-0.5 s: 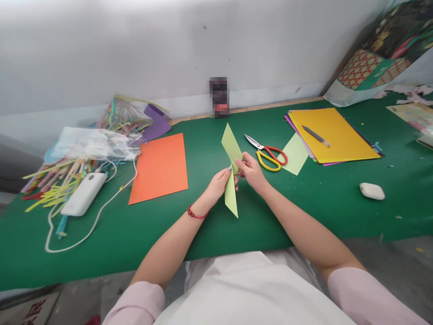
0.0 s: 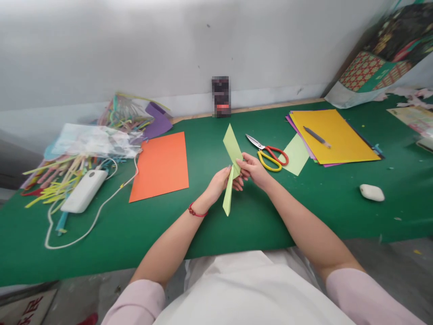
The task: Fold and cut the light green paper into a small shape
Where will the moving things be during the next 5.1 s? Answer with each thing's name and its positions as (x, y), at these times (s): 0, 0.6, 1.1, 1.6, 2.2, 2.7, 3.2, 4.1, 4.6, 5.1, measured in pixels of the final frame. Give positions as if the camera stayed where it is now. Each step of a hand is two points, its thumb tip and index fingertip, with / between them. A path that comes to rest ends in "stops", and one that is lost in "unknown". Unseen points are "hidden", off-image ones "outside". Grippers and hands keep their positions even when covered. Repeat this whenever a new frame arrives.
folded light green paper: (234, 168) (240, 174) (240, 175) (238, 175) (236, 174) (218, 165) (217, 162) (227, 163) stops
left hand: (235, 164)/(241, 175) (239, 174)/(243, 178) (238, 175)/(244, 178) (238, 174)/(248, 183) (242, 174)/(244, 184) (215, 155)/(223, 164) (214, 158)/(223, 161) (223, 159)/(230, 156) (226, 160)/(233, 162) (224, 160)/(229, 159)
right hand: (236, 160)/(238, 164) (238, 165)/(239, 166) (237, 167)/(238, 169) (236, 167)/(240, 170) (234, 169)/(239, 169) (229, 172)/(231, 168) (229, 166)/(233, 176) (229, 167)/(235, 163) (229, 164)/(233, 174) (233, 166)/(233, 171)

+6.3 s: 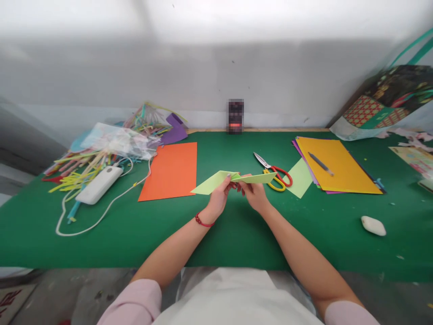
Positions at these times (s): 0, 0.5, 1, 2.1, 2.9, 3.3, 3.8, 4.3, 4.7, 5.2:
left hand: (231, 174)/(238, 178) (233, 174)/(234, 180) (229, 172)/(238, 180) (229, 172)/(228, 179) (231, 172)/(237, 183) (235, 174)/(241, 189) (240, 173)/(237, 195) (241, 176)/(243, 195) (230, 173)/(235, 192) (238, 175)/(233, 197)
right hand: (239, 180)/(238, 185) (236, 180)/(244, 193) (241, 176)/(245, 189) (245, 185)/(234, 187) (241, 179)/(242, 184) (240, 181)/(243, 176) (241, 180)/(241, 195) (240, 177)/(246, 195) stops

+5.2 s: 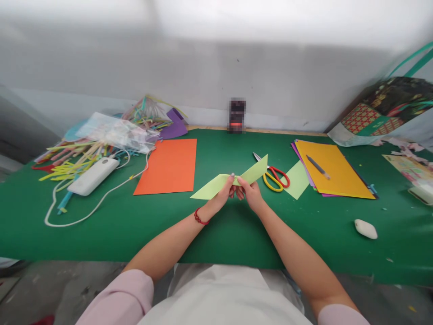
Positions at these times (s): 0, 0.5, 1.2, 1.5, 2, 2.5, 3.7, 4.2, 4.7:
folded light green paper: (235, 180) (235, 181) (235, 180) (235, 181) (235, 180) (238, 179) (239, 173) (242, 178) (245, 177)
left hand: (238, 172)/(231, 195) (235, 172)/(231, 194) (238, 174)/(231, 196) (236, 174)/(234, 194) (234, 171)/(234, 191) (238, 172)/(235, 191) (235, 181)/(240, 178) (241, 181)/(240, 162) (233, 170)/(236, 175)
right hand: (237, 177)/(242, 195) (236, 177)/(242, 196) (236, 179)/(241, 195) (236, 179)/(243, 197) (235, 178)/(242, 194) (242, 174)/(249, 193) (250, 173)/(246, 167) (249, 168)/(244, 166) (248, 168)/(249, 164)

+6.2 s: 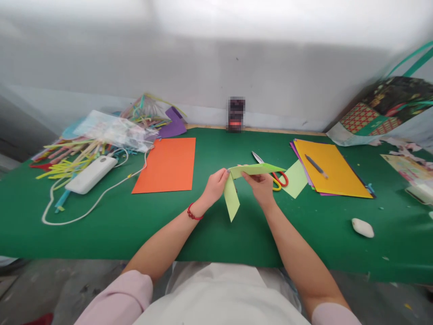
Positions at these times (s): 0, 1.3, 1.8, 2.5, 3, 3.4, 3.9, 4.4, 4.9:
folded light green paper: (233, 172) (237, 180) (237, 187) (238, 183) (238, 189) (235, 176) (234, 173) (238, 177) (242, 180)
left hand: (231, 168)/(226, 180) (235, 171)/(229, 184) (233, 171)/(229, 184) (237, 173)/(237, 181) (236, 180)/(233, 188) (236, 172)/(234, 180) (234, 170)/(231, 178) (240, 176)/(235, 183) (242, 178)/(239, 187)
right hand: (242, 173)/(241, 169) (240, 181)/(239, 178) (237, 188)/(235, 184) (239, 184)/(236, 177) (237, 185)/(241, 182) (242, 172)/(241, 176) (244, 176)/(244, 180) (239, 171)/(248, 187) (245, 167)/(254, 190)

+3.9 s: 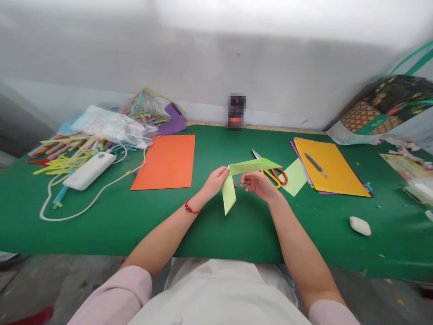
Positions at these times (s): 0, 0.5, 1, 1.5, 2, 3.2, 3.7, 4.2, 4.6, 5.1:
folded light green paper: (233, 171) (237, 174) (241, 177) (239, 181) (240, 183) (242, 178) (244, 185) (244, 177) (236, 180) (243, 176)
left hand: (233, 167)/(230, 175) (239, 173)/(234, 181) (241, 176)/(238, 184) (241, 181)/(237, 189) (243, 184)/(234, 191) (243, 181)/(239, 183) (233, 181)/(240, 185) (228, 168)/(227, 163) (238, 172)/(227, 180) (228, 162)/(228, 179)
right hand: (243, 174)/(243, 178) (238, 169)/(247, 185) (245, 164)/(253, 188) (238, 170)/(246, 184) (237, 170)/(251, 191) (243, 164)/(252, 182) (258, 181)/(247, 182) (245, 184)/(245, 176) (234, 193)/(233, 183) (239, 177)/(237, 173)

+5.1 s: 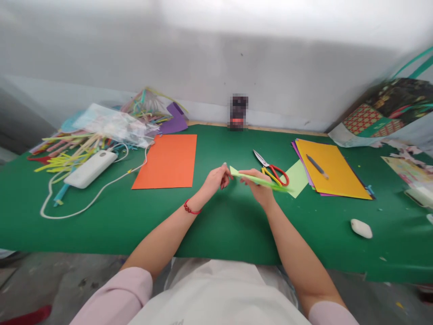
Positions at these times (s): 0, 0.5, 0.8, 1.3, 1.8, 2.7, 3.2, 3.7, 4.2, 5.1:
folded light green paper: (245, 177) (244, 168) (238, 170) (238, 173) (238, 172) (239, 174) (241, 172) (234, 178) (233, 178) (231, 175)
left hand: (230, 162)/(229, 180) (237, 167)/(238, 178) (239, 172)/(236, 182) (239, 174)/(235, 184) (238, 174)/(232, 184) (238, 177)/(230, 187) (239, 174)/(230, 185) (235, 171)/(235, 175) (235, 173)/(234, 175) (237, 174)/(233, 171)
right hand: (241, 177)/(239, 174) (249, 164)/(250, 176) (239, 172)/(239, 173) (243, 174)/(235, 170) (239, 181)/(237, 167) (240, 178)/(242, 171) (246, 172)/(242, 169) (238, 189)/(234, 184) (239, 184)/(232, 181) (237, 186)/(236, 170)

